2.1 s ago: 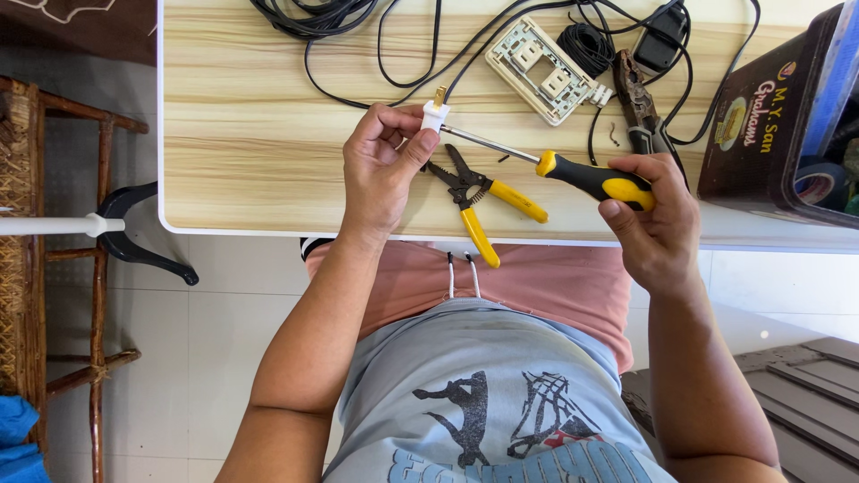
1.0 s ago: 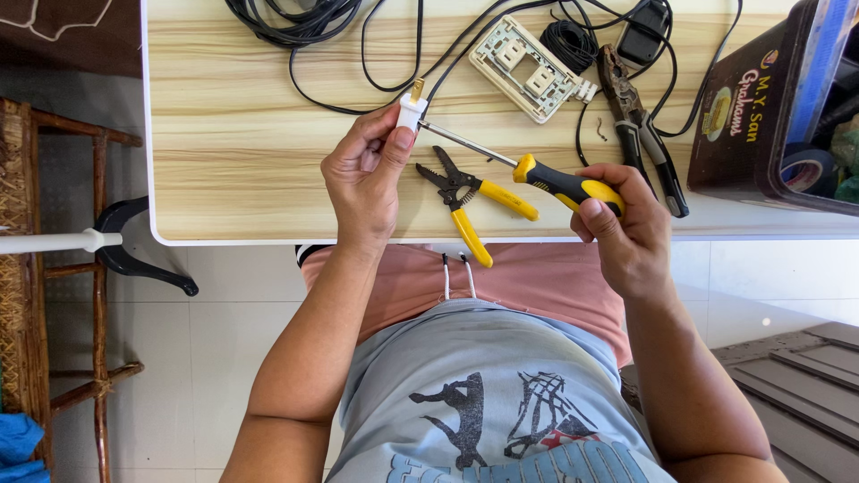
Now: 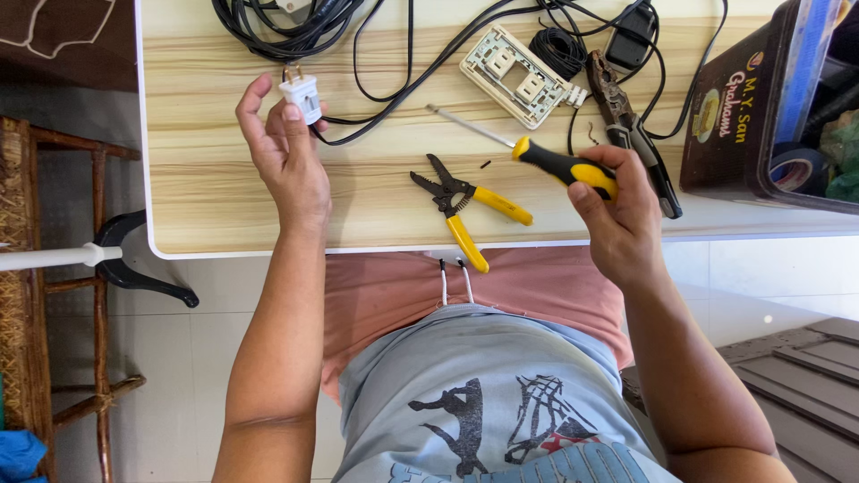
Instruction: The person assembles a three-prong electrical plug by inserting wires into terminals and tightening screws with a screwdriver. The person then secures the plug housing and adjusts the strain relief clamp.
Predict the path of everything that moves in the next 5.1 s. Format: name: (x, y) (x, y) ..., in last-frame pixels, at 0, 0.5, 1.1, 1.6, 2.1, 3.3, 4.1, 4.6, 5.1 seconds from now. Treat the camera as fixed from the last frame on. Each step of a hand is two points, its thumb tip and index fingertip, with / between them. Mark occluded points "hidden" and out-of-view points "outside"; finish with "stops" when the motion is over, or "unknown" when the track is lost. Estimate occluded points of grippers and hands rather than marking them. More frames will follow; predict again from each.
white electrical plug: (301, 97) (325, 110) (323, 112) (326, 118) (325, 116) (328, 109) stops
yellow and black screwdriver: (530, 152) (506, 141) (494, 150) (494, 150) (494, 150) (494, 150) (494, 150) (504, 149) (638, 116)
yellow-handled wire stripper: (462, 200) (462, 200) (462, 200) (462, 200) (462, 200) (474, 209) (642, 77) (646, 88) (646, 88)
black and white extension socket: (631, 36) (631, 36) (641, 15) (643, 9) outside (379, 171) (381, 171) (385, 173) (388, 175)
left hand: (294, 105)/(271, 77) (326, 116)/(311, 96) (331, 120)/(309, 94) (342, 124)/(317, 99) (340, 121)/(320, 102) (395, 194)/(357, 149) (395, 192)/(364, 154) (395, 196)/(368, 153) (401, 201)/(375, 160)
right hand: (573, 185)/(583, 157) (534, 177)/(544, 147) (611, 34)/(666, 7) outside outside (479, 238)/(488, 187) (634, 104)/(660, 62) (533, 183)/(540, 149) (713, 149)/(721, 118)

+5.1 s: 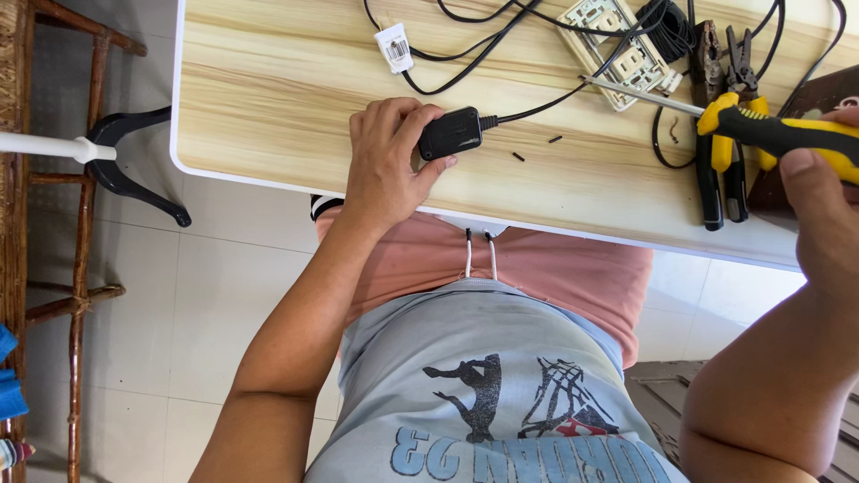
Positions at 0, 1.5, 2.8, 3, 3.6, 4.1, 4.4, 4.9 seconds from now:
yellow and black screwdriver: (732, 121) (537, 125) (480, 85) (463, 139) (469, 123) (486, 102) (503, 77) (502, 97)
black and white extension socket: (450, 133) (467, 153) (466, 153) stops
left hand: (453, 164)/(440, 113) (474, 187)/(458, 135) (474, 185)/(453, 139) (473, 184)/(455, 134) (467, 162)/(468, 133) (467, 178)/(467, 126) (461, 178)/(469, 118) (460, 183)/(466, 100)
right hand: (800, 172)/(818, 140) (562, 126)/(575, 85) (439, 118)/(461, 40) (463, 125)/(462, 82) (445, 83)/(480, 35) (500, 126)/(459, 80) (539, 75)/(500, 49) (539, 104)/(511, 66)

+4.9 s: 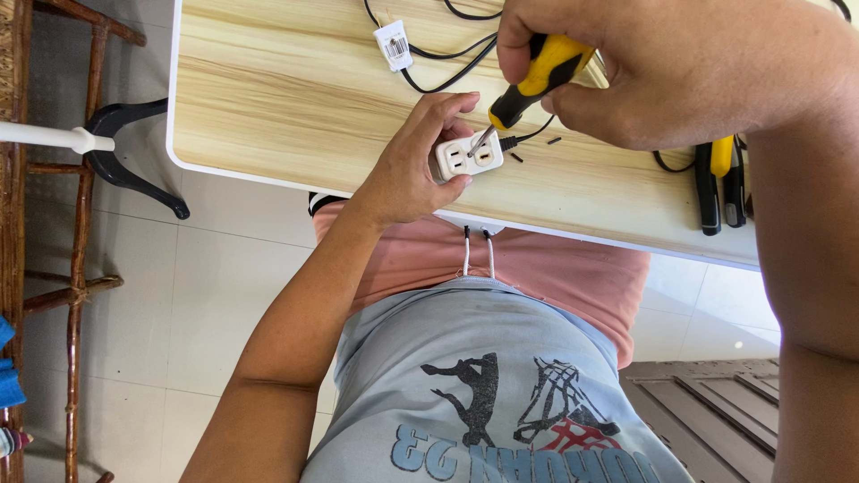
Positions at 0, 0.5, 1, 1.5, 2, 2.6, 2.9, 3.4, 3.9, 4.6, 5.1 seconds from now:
yellow and black screwdriver: (521, 97) (506, 128) (505, 104) (484, 127) (493, 117) (506, 100) (487, 90) (499, 106) (492, 88) (453, 124) (497, 75)
left hand: (466, 182)/(477, 98) (469, 181)/(470, 97) (469, 183)/(477, 100) (471, 180)/(474, 99) (473, 177)/(473, 131) (474, 181)/(474, 113) (473, 180)/(478, 136) (473, 180)/(473, 151) (467, 182)/(482, 130) (492, 153)/(474, 133) (491, 145)/(483, 125)
right hand: (556, 105)/(530, 65) (546, 119)/(488, 133) (498, 126)/(472, 48) (489, 130)/(489, 121) (431, 110)/(454, 108) (494, 106)/(472, 113) (467, 102)/(522, 60) (507, 136)/(545, 77) (529, 138)/(482, 132) (481, 138)/(477, 94) (504, 104)/(525, 14)

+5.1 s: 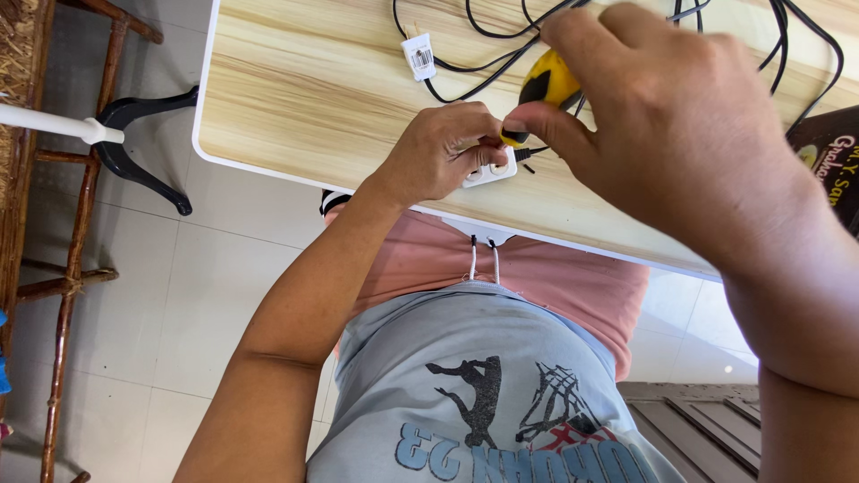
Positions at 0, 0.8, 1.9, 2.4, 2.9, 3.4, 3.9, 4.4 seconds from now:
yellow and black screwdriver: (537, 97) (532, 109) (692, 158) (681, 177) (645, 169) stops
black and white extension socket: (489, 166) (487, 171) hidden (487, 166) (487, 166) (497, 170) (496, 170) (513, 143)
left hand: (506, 159)/(501, 140) (513, 165)/(488, 146) (558, 160)/(559, 127) (438, 101)/(424, 96) (413, 118)/(390, 115) (519, 203)/(506, 140) (522, 198)/(504, 149) (535, 178)/(502, 104)
right hand: (530, 122)/(555, 42) (521, 135)/(505, 53) (751, 143)/(762, 144) (723, 173)/(738, 180) (628, 198)/(668, 196) (544, 192)/(558, 163) (534, 168)/(533, 146) (550, 158)/(555, 137)

